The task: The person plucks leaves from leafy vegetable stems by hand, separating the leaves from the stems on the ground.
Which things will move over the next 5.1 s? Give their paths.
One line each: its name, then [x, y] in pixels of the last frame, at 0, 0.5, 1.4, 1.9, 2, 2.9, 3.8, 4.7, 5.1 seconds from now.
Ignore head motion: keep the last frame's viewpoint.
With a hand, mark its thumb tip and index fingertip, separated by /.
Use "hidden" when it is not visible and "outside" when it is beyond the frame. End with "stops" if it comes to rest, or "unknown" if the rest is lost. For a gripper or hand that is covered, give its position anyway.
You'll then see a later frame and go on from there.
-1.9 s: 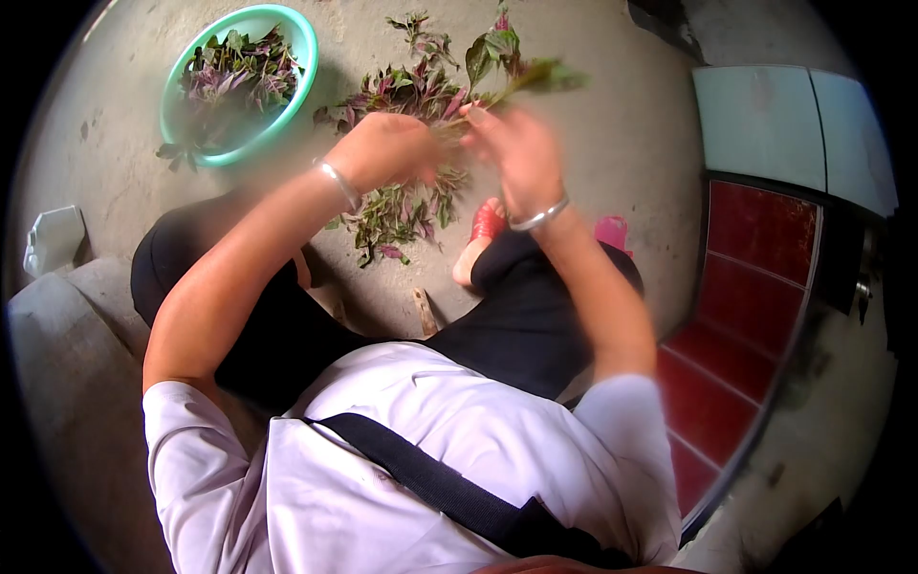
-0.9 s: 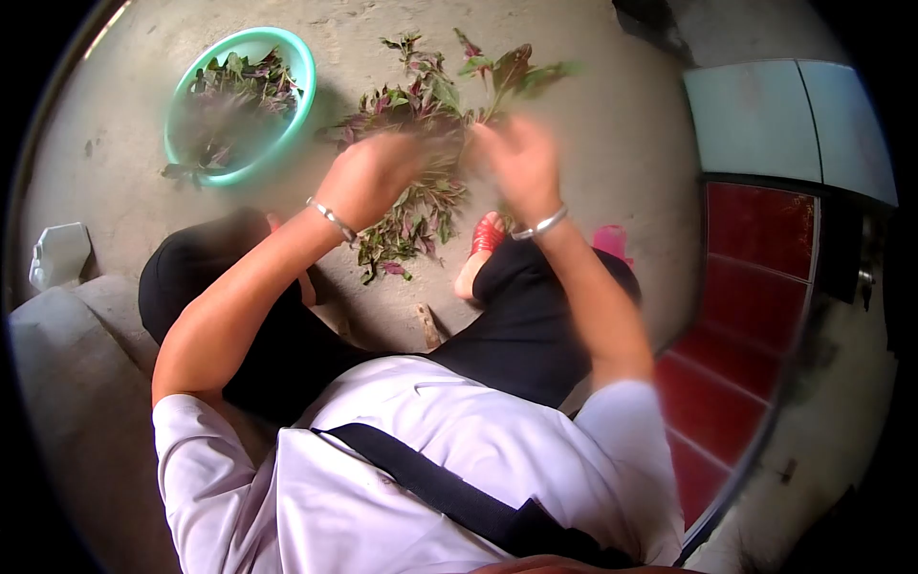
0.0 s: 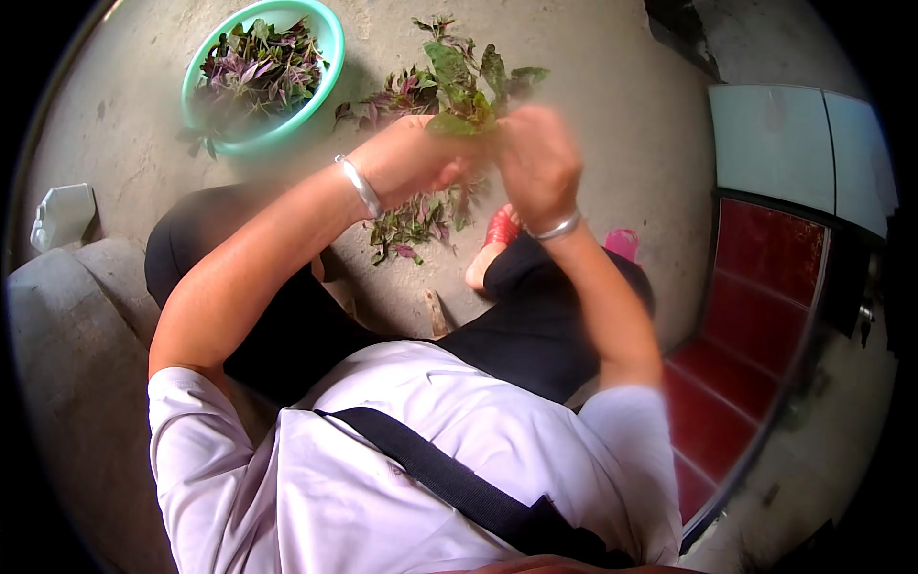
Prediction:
leafy amaranth stem: [478, 100] [497, 86] [477, 139] [472, 116] [502, 91] [494, 105] [477, 135] [466, 78] [465, 79]
left hand: [474, 144]/[483, 145] [459, 160]/[472, 156] [455, 125]/[471, 137] [447, 126]/[461, 131] [433, 105]/[440, 103] [468, 151]/[465, 154] [456, 144]/[452, 152] [436, 110]/[448, 117] [440, 110]/[452, 117]
right hand: [507, 136]/[509, 126] [524, 133]/[524, 120] [519, 149]/[505, 133] [506, 147]/[499, 133] [508, 140]/[506, 129] [540, 112]/[540, 107] [511, 138]/[510, 132] [596, 109]/[587, 104] [582, 112]/[576, 110]

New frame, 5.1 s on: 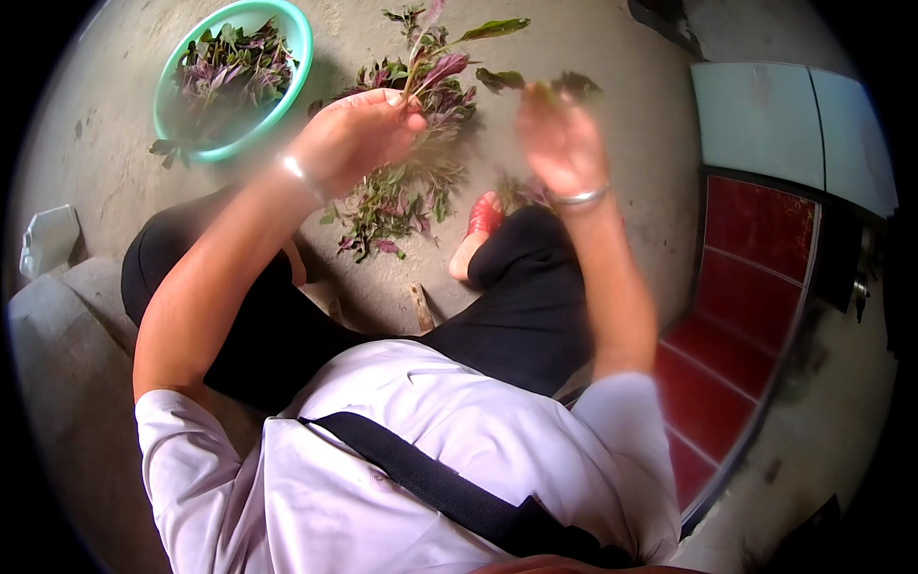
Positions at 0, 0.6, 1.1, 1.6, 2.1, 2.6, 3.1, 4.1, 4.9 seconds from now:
leafy amaranth stem: [426, 66] [422, 64] [441, 114] [428, 111] hidden hidden hidden hidden hidden
green leafy amaranth stem: hidden hidden hidden hidden hidden hidden [423, 141] [462, 108] [491, 87]
left hand: [402, 101]/[415, 107] [400, 95]/[414, 99] [429, 123]/[436, 132] [412, 125]/[416, 133] [389, 90]/[399, 94] [386, 85]/[395, 87] [391, 123]/[392, 114] [406, 108]/[423, 104] [427, 144]/[438, 147]
right hand: [555, 93]/[548, 91] [545, 96]/[535, 93] [508, 105]/[503, 93] [463, 131]/[465, 125] [562, 179]/[563, 173] [452, 159]/[452, 148] [443, 138]/[438, 140] [536, 125]/[527, 115] [498, 115]/[491, 105]

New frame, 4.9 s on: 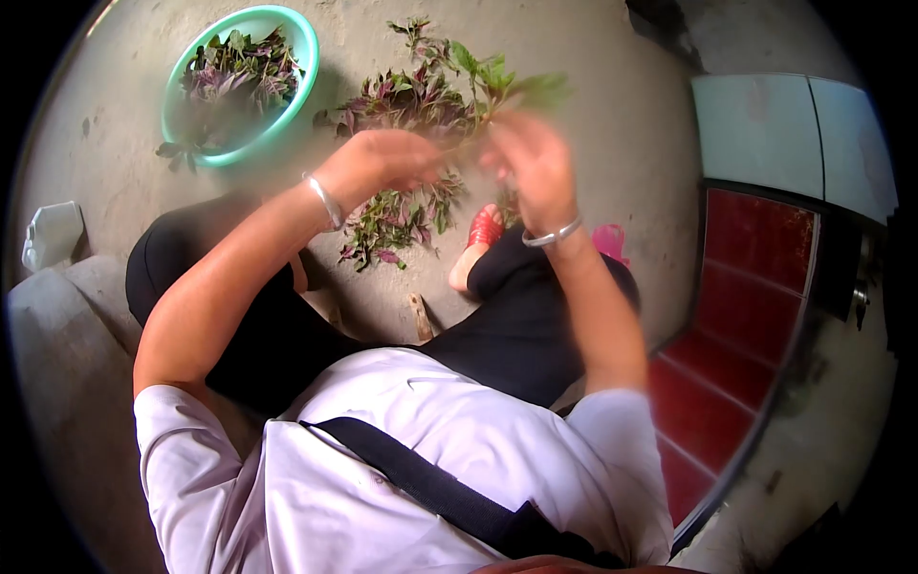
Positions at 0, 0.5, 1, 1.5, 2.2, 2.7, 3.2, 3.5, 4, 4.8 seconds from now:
green leafy amaranth stem: [491, 100] [500, 109] [537, 100] [478, 125] [457, 133] [443, 154] [435, 143] [498, 140] hidden hidden
left hand: [428, 156]/[438, 159] [419, 160]/[424, 161] [378, 158]/[380, 134] [428, 124]/[441, 147] [434, 156]/[438, 157] [431, 129]/[426, 154] [434, 177]/[425, 182] [394, 171]/[392, 164] [366, 234]/[366, 215] [371, 224]/[369, 214]
right hand: [497, 129]/[490, 118] [481, 139]/[479, 137] [506, 135]/[509, 124] [497, 147]/[495, 139] [479, 155]/[480, 148] [471, 169]/[476, 168] [481, 166]/[483, 168] [530, 163]/[526, 161] [530, 208]/[532, 207] [434, 195]/[432, 192]

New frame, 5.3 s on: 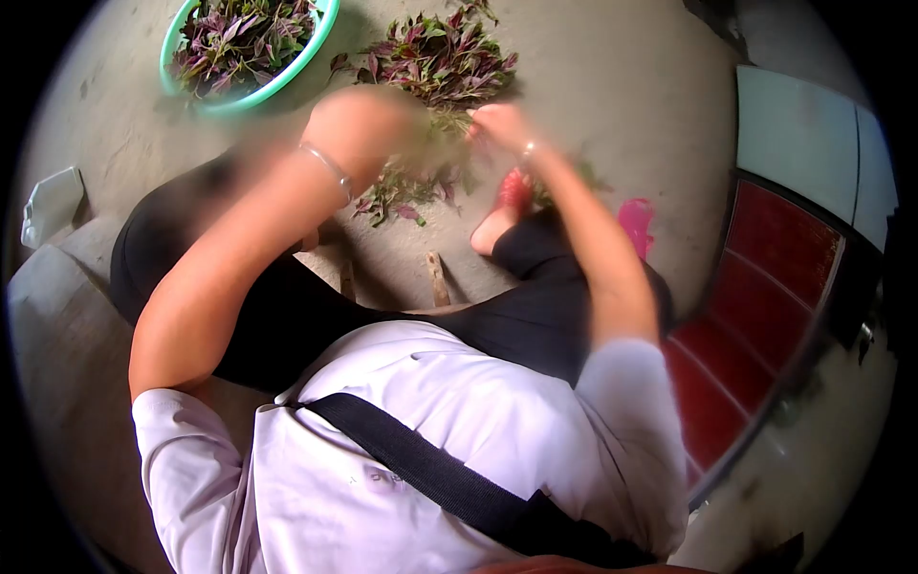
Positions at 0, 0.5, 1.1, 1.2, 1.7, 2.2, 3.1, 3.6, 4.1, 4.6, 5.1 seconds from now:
purple-green amaranth stem: [448, 126] [533, 112] [493, 73] [494, 68] [529, 73] [536, 85] [541, 80] [542, 79] [533, 85] [508, 76] [493, 78]
left hand: [386, 141]/[400, 121] [473, 129]/[474, 131] [479, 153]/[492, 147] [479, 148]/[492, 143] [481, 149]/[495, 154] [471, 152]/[476, 160] [443, 93]/[456, 81] [471, 102]/[482, 117] [438, 129]/[458, 99] [477, 126]/[487, 127] [477, 134]/[490, 135]
right hand: [470, 115]/[471, 131] [592, 121]/[566, 124] [514, 114]/[507, 104] [515, 114]/[510, 106] [546, 94]/[543, 76] [539, 93]/[533, 91] [598, 80]/[583, 95] [583, 77]/[570, 97] [565, 97]/[555, 88] [547, 107]/[539, 95] [571, 117]/[572, 90]

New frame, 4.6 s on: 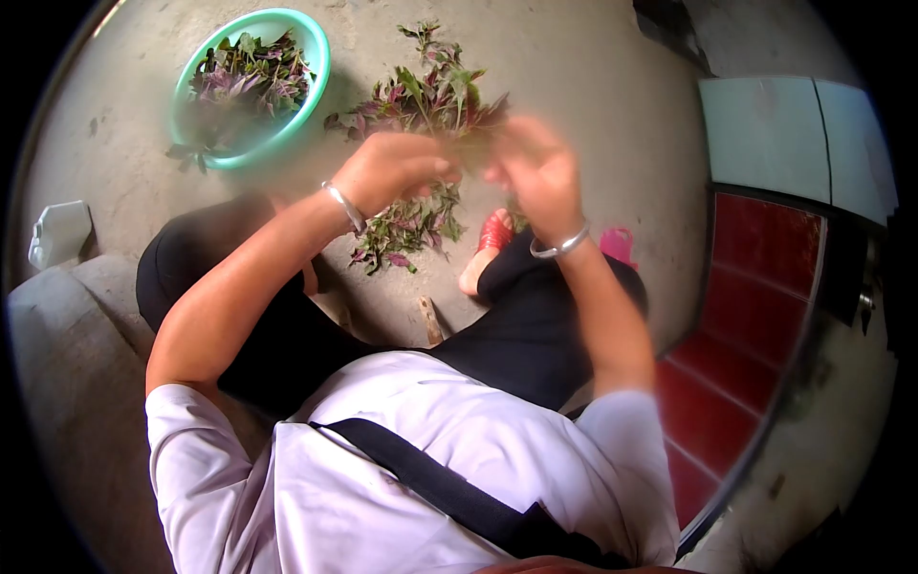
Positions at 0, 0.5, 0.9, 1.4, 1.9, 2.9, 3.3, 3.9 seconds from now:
purple-green amaranth stem: [466, 122] [457, 126] [466, 134] [420, 113] [465, 120] hidden hidden hidden
left hand: [446, 166]/[455, 166] [447, 172]/[459, 173] [452, 175]/[462, 176] [415, 120]/[429, 120] [445, 141]/[462, 130] [412, 265]/[422, 235] [397, 256]/[406, 223] [427, 170]/[424, 165]
right hand: [496, 141]/[490, 134] [514, 145]/[513, 125] [488, 154]/[488, 145] [543, 143]/[545, 139] [474, 166]/[475, 156] [480, 170]/[480, 173] [447, 145]/[446, 149] [504, 131]/[511, 127]

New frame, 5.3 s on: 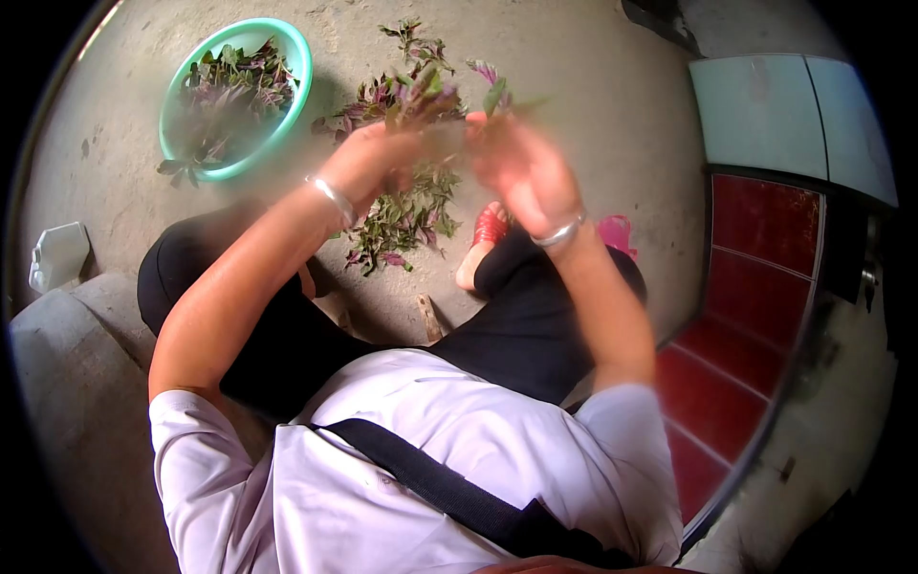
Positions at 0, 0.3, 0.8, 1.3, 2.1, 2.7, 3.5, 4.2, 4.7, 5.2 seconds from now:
bushy purple-green amaranth stem: [438, 112] [445, 118] [452, 128] [438, 117] [454, 110] [454, 113] [417, 84] [452, 116] [409, 91] [432, 103]
left hand: [428, 135]/[437, 134] [437, 157]/[446, 155] [426, 164]/[436, 165] [391, 113]/[402, 118] [434, 148]/[442, 145] [438, 149]/[446, 143] [405, 117]/[413, 129] [437, 151]/[446, 155] [408, 124]/[414, 126] [415, 139]/[419, 127]
right hand: [515, 122]/[483, 118] [511, 122]/[490, 116] [508, 138]/[486, 134] [505, 123]/[494, 122] [491, 136]/[482, 123] [482, 143]/[480, 131] [469, 172]/[472, 167] [467, 145]/[470, 148] [513, 127]/[510, 121] [465, 144]/[464, 140]

